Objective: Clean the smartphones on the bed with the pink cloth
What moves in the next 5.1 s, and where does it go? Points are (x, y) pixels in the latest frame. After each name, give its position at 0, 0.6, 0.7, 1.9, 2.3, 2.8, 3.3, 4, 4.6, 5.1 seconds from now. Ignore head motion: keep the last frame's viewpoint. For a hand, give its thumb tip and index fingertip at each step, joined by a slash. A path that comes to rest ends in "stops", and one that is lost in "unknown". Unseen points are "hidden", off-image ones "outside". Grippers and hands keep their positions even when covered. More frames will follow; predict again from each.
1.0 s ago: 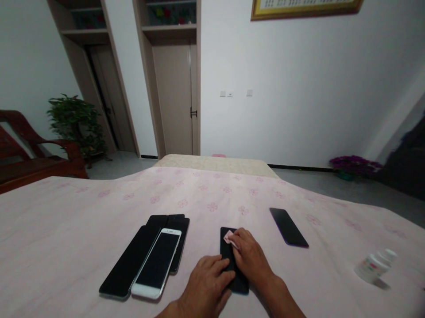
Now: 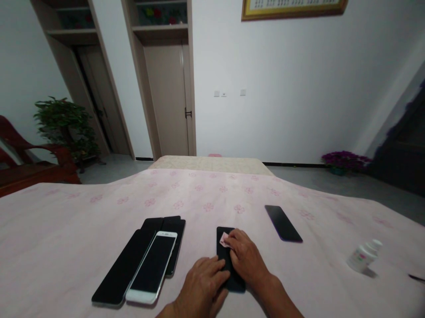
small pink cloth: (225, 239) (223, 243) (226, 247) (226, 239) (229, 240) (227, 241) (227, 244) (220, 251) (222, 258) (234, 248)
left hand: (221, 288)/(232, 276) (220, 286)/(231, 275) (220, 287)/(231, 275) (220, 288)/(231, 274) (220, 288)/(230, 275) (216, 270)/(223, 261) (202, 250)/(206, 240) (207, 235)/(217, 224) (224, 246)/(240, 240) (206, 259)/(212, 240)
right hand: (235, 247)/(222, 246) (234, 249)/(222, 250) (235, 249)/(225, 253) (236, 247)/(224, 247) (238, 246)/(228, 247) (236, 248)/(225, 248) (236, 249)/(224, 248) (228, 252)/(219, 256) (232, 259)/(222, 263) (242, 246)/(234, 250)

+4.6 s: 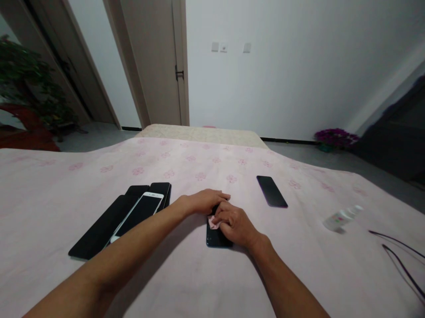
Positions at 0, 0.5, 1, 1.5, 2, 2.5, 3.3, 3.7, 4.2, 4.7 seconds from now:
blue smartphone: (218, 224) (214, 217) (207, 222) (210, 229) (209, 229) (210, 229) (212, 226) (212, 223) (208, 213) (208, 215)
small pink cloth: (213, 222) (225, 213) (216, 212) (214, 211) (209, 211) (212, 213) (225, 208) (223, 205) (200, 219) (212, 211)
left hand: (215, 212)/(231, 206) (197, 222)/(204, 206) (209, 243)/(203, 221) (215, 257)/(210, 226) (212, 255)/(208, 227) (213, 258)/(207, 226) (210, 255)/(205, 225) (207, 247)/(205, 221) (195, 231)/(198, 228) (193, 233)/(203, 222)
right hand: (223, 222)/(213, 226) (234, 211)/(225, 215) (225, 215)/(215, 215) (222, 213)/(213, 214) (218, 212)/(208, 213) (220, 215)/(212, 217) (230, 208)/(223, 210) (229, 208)/(220, 209) (213, 223)/(199, 215) (222, 214)/(208, 205)

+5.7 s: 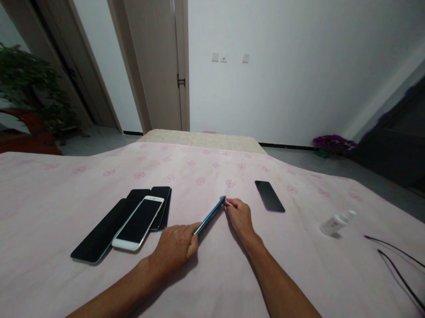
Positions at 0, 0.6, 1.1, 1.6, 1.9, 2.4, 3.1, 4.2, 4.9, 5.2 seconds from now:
blue smartphone: (208, 219) (207, 216) (204, 214) (203, 218) (203, 219) (200, 209) (204, 214) (205, 214) (196, 215) (196, 214)
small pink cloth: (226, 202) (225, 198) (223, 202) (221, 203) (221, 204) (205, 210) (203, 207) (205, 206) (200, 204) (206, 201)
left hand: (192, 235)/(203, 225) (194, 228)/(202, 213) (189, 223)/(197, 208) (193, 246)/(199, 208) (197, 242)/(201, 213) (194, 226)/(195, 221) (194, 229)/(196, 227) (193, 227)/(199, 220) (190, 216)/(193, 209) (188, 209)/(191, 208)
right hand: (227, 203)/(221, 198) (226, 200)/(219, 196) (226, 205)/(218, 202) (225, 206)/(217, 202) (226, 207)/(217, 201) (215, 216)/(201, 207) (213, 214)/(201, 205) (217, 213)/(204, 201) (212, 211)/(196, 199) (217, 209)/(201, 198)

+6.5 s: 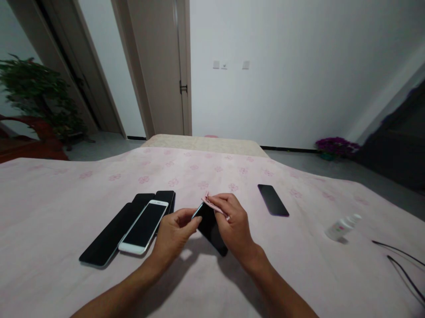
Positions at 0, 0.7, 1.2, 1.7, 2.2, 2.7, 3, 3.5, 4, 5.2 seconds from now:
blue smartphone: (211, 227) (212, 224) (201, 222) (199, 218) (203, 224) (202, 223) (207, 226) (211, 231) (212, 230) (214, 233)
small pink cloth: (211, 202) (215, 201) (207, 205) (203, 206) (207, 211) (206, 213) (217, 206) (220, 204) (223, 205) (212, 207)
left hand: (202, 216)/(203, 213) (208, 225)/(211, 218) (202, 221)/(203, 221) (200, 219)/(201, 217) (200, 224)/(203, 223) (199, 224)/(202, 221) (194, 244)/(212, 222) (210, 259)/(215, 226) (222, 263)/(217, 225) (214, 256)/(220, 243)
right hand: (221, 208)/(206, 197) (228, 207)/(213, 198) (220, 215)/(204, 200) (220, 216)/(201, 202) (219, 213)/(206, 209) (213, 217)/(203, 214) (227, 211)/(215, 204) (226, 210)/(218, 202) (229, 208)/(221, 202) (215, 208)/(210, 209)

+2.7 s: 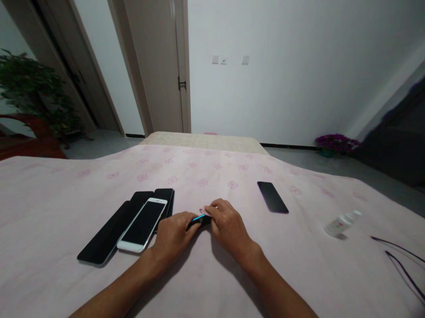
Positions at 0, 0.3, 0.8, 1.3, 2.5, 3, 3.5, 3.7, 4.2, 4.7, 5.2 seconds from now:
blue smartphone: (201, 221) (206, 224) (210, 229) (212, 228) (213, 231) stops
small pink cloth: (205, 211) (216, 204) (219, 202) (222, 202) (212, 204) (209, 206) (210, 206) (206, 210) (205, 212) (209, 211) (212, 211)
left hand: (198, 221)/(201, 219) (192, 242)/(211, 220) (209, 256)/(215, 224) (221, 260)/(217, 223) (213, 253)/(219, 240) stops
right hand: (212, 214)/(202, 212) (226, 209)/(214, 202) (226, 207)/(217, 199) (228, 206)/(220, 200) (214, 205)/(209, 207) (211, 205)/(208, 208) (211, 207)/(207, 208) (209, 211)/(204, 213) (210, 216)/(204, 217) (214, 215)/(207, 217) (216, 214)/(209, 215)

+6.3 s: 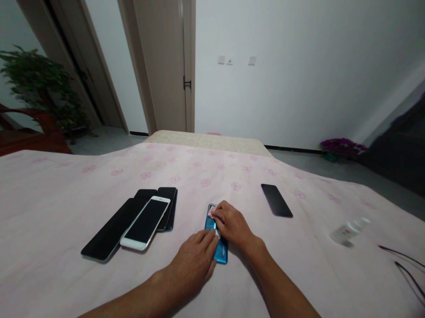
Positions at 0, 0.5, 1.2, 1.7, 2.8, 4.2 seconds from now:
small pink cloth: (212, 212) (211, 209) (211, 210) (216, 212) (223, 213) (223, 216)
right hand: (216, 216)/(210, 217) (215, 213)/(209, 213) (215, 212)/(210, 213) (220, 214)/(214, 215) (227, 215)/(221, 217) (227, 219)/(220, 219)

